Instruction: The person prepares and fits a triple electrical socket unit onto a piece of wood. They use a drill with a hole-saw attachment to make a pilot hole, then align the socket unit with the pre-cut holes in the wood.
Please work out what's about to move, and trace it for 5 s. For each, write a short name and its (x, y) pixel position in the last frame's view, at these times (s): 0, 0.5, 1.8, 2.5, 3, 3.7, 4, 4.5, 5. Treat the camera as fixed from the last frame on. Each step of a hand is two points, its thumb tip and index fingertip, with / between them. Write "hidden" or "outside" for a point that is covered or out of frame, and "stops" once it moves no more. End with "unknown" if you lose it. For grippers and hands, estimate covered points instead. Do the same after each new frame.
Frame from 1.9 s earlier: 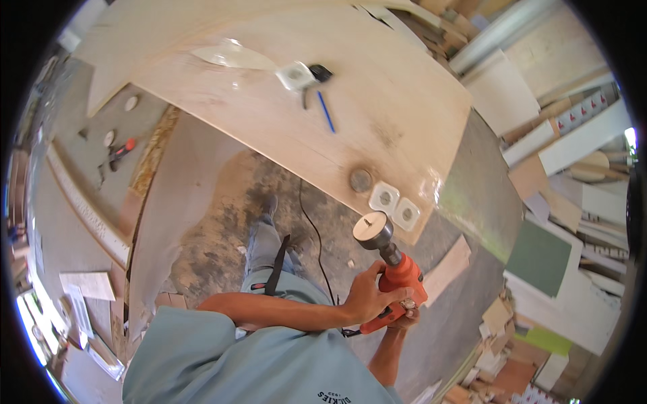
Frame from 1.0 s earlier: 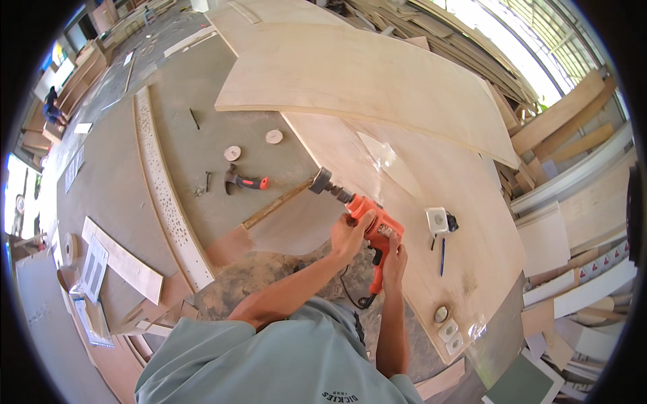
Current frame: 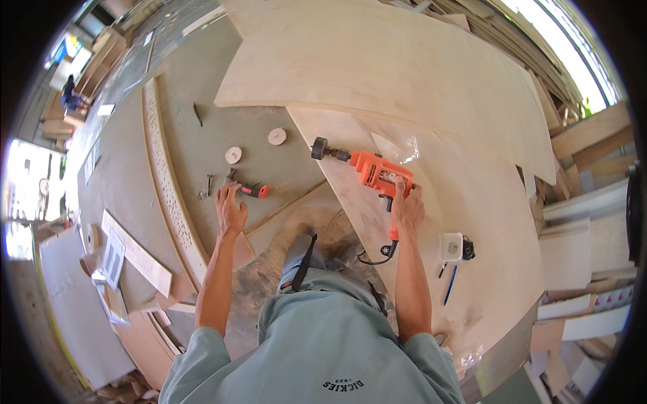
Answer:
claw hammer with black and red handle: (249, 189) (251, 192) (271, 199) (399, 203) (387, 189) (372, 178) (363, 164) (367, 158) (360, 155)
metal nail: hidden hidden (264, 161) (332, 99) (356, 136) (342, 146) (341, 145) (339, 142) (333, 140)
left hand: (240, 204)/(239, 186) (249, 185)/(248, 177) (262, 149)/(265, 151) (327, 111)/(335, 101) (345, 136)/(351, 133) (337, 144)/(341, 143) (335, 141)/(337, 141) (333, 142)/(337, 141) (330, 143)/(332, 142)
right hand: (398, 179)/(412, 187) (349, 200)/(362, 188) (279, 221)/(281, 200) (385, 209)/(401, 208) (374, 193)/(375, 193) (363, 184)/(355, 183) (361, 167)/(362, 166) (361, 161)/(377, 158) (361, 160)/(367, 157)

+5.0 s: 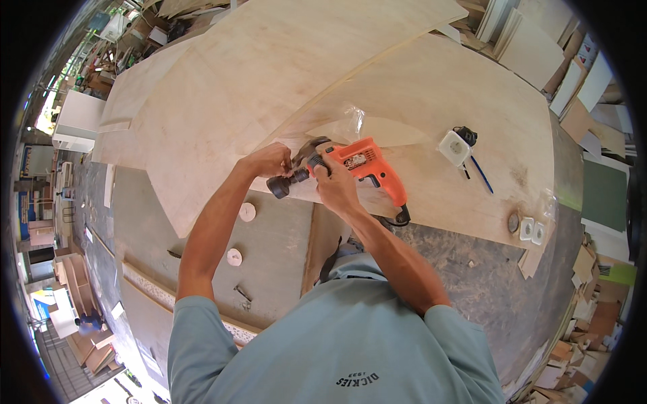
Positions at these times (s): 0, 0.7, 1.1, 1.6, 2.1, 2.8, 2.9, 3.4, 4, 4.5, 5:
claw hammer with black and red handle: (316, 162) (382, 131) (377, 130) (380, 135) (380, 135) (380, 135) (379, 132) (390, 119) (339, 171) (326, 172) (319, 176)
metal nail: (286, 170) (274, 148) (300, 238) (301, 241) (289, 231) hidden hidden hidden hidden hidden (286, 175)
left hand: (286, 174)/(287, 172) (273, 140)/(274, 145) (290, 230)/(296, 232) (291, 233)/(298, 234) (281, 225)/(285, 225) (290, 170)/(290, 166) (289, 170)/(289, 165) (291, 175)/(289, 172) (287, 177)/(286, 173) (285, 179)/(285, 175) (283, 180)/(281, 178)
right hand: (321, 164)/(323, 155) (380, 145)/(385, 127) (379, 142)/(380, 122) (299, 176)/(295, 171) (303, 191)/(301, 184) (386, 139)/(393, 128) (384, 143)/(393, 132) (385, 129)/(390, 130) (336, 175)/(333, 179) (313, 182)/(319, 184) (311, 183)/(317, 185)

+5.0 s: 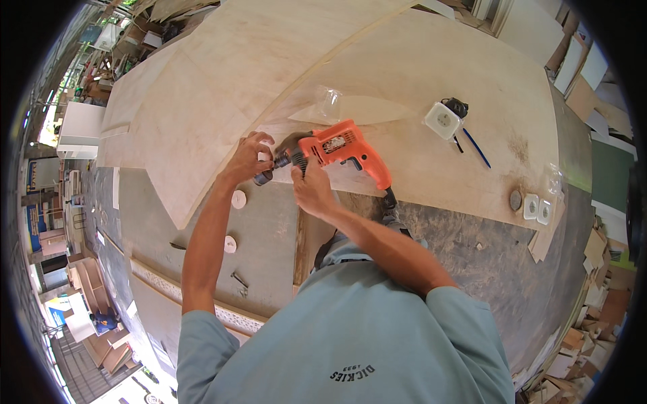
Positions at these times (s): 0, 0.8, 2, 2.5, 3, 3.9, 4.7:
claw hammer with black and red handle: (298, 159) (338, 133) (253, 240) (269, 238) stops
left hand: (269, 167)/(267, 165) (273, 152)/(269, 153) (238, 268)/(234, 272) (238, 266)/(237, 270) (281, 230)/(277, 232) (325, 204)/(321, 205) (302, 239)/(299, 239)
right hand: (293, 167)/(300, 168) (333, 146)/(338, 140) (259, 245)/(264, 241) (348, 223)/(348, 214) (437, 260)/(430, 262) (447, 237)/(450, 234) (509, 208)/(527, 209)

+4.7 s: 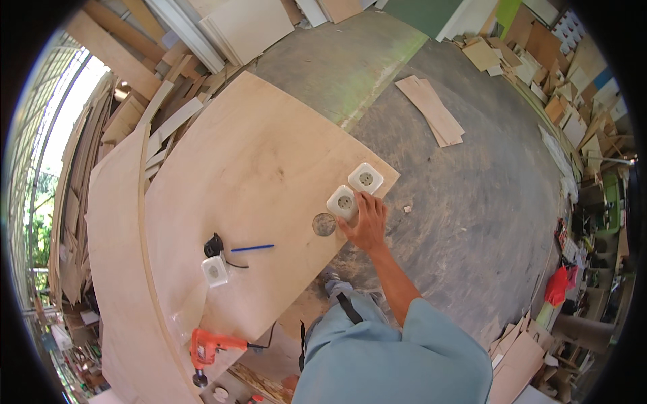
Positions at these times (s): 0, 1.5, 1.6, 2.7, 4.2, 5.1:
white square socket: (214, 271) (214, 271) (214, 271) (213, 264) (370, 297) (352, 272)
clear plastic wrapper: hidden hidden hidden hidden (377, 299) (345, 257)
left hand: (286, 369)/(286, 370) (349, 221)/(345, 216) (349, 222)/(345, 217) (242, 303)/(231, 300) (345, 278)/(349, 277) (328, 257)/(332, 254)
right hand: (343, 218)/(358, 193) (362, 199)/(365, 170) (362, 199)/(365, 170) (218, 267)/(212, 261) (374, 278)/(362, 284) (357, 230)/(342, 214)

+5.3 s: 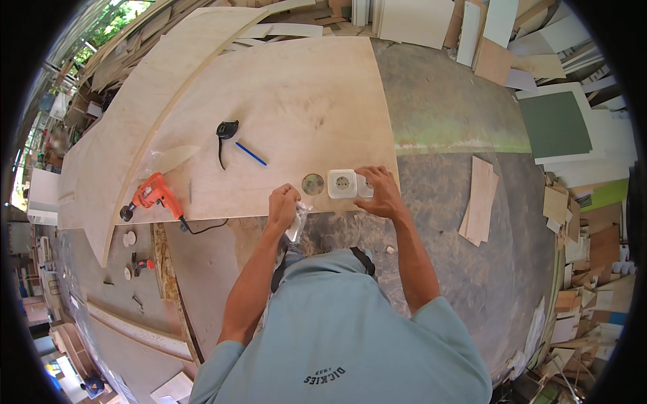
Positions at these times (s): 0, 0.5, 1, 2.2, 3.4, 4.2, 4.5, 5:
white square socket: (296, 222) (299, 229) (298, 237) (294, 244) (319, 231) (308, 254) (314, 247) (312, 239)
clear plastic wrapper: (300, 212) (302, 237) (303, 242) (301, 256) (326, 238) (314, 257) (321, 249) (319, 241)
left hand: (293, 193)/(298, 200) (301, 203)/(302, 207) (291, 208)/(295, 215) (282, 213)/(291, 223) (315, 232)/(310, 215) (298, 249)/(294, 245) (307, 242)/(302, 241) (298, 230)/(298, 234)
right hand: (358, 199)/(357, 173) (303, 214)/(306, 218) (309, 226)/(309, 223) (303, 246)/(300, 239) (335, 212)/(333, 215) (322, 241)/(322, 243) (331, 232)/(331, 234) (322, 232)/(330, 227)

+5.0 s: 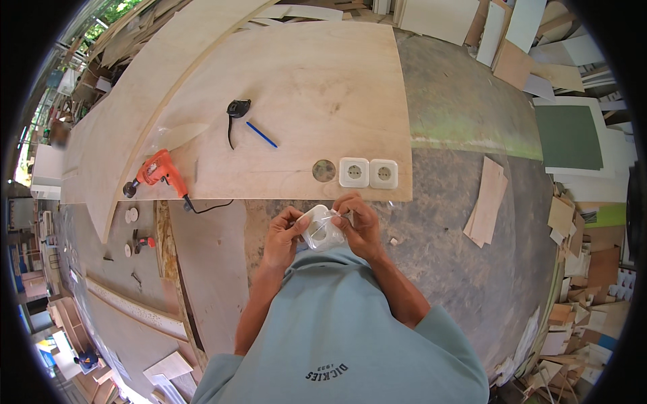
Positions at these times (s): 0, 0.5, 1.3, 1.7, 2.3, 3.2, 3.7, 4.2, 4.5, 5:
white square socket: (320, 228) (308, 228) (318, 222) (298, 195) (307, 174) (318, 172) (317, 172) (322, 172) stops
clear plastic wrapper: (327, 230) (335, 225) (330, 228) (329, 241) (395, 211) hidden hidden hidden hidden hidden
left hand: (306, 217)/(305, 221) (291, 212)/(296, 216) (298, 212)/(304, 216) (279, 200)/(291, 195) (293, 168)/(305, 171) (314, 157)/(314, 159) (315, 177)/(312, 157) (313, 190)/(314, 159) (315, 189)/(316, 158) (322, 189)/(328, 157)
right hand: (331, 221)/(339, 217) (329, 233)/(334, 220) (332, 230)/(343, 220) (333, 240)/(339, 234) (394, 221)/(401, 213) (336, 192)/(333, 157) (331, 191)/(329, 159) (359, 194)/(358, 161) (363, 193)/(364, 162) (365, 192)/(365, 161)

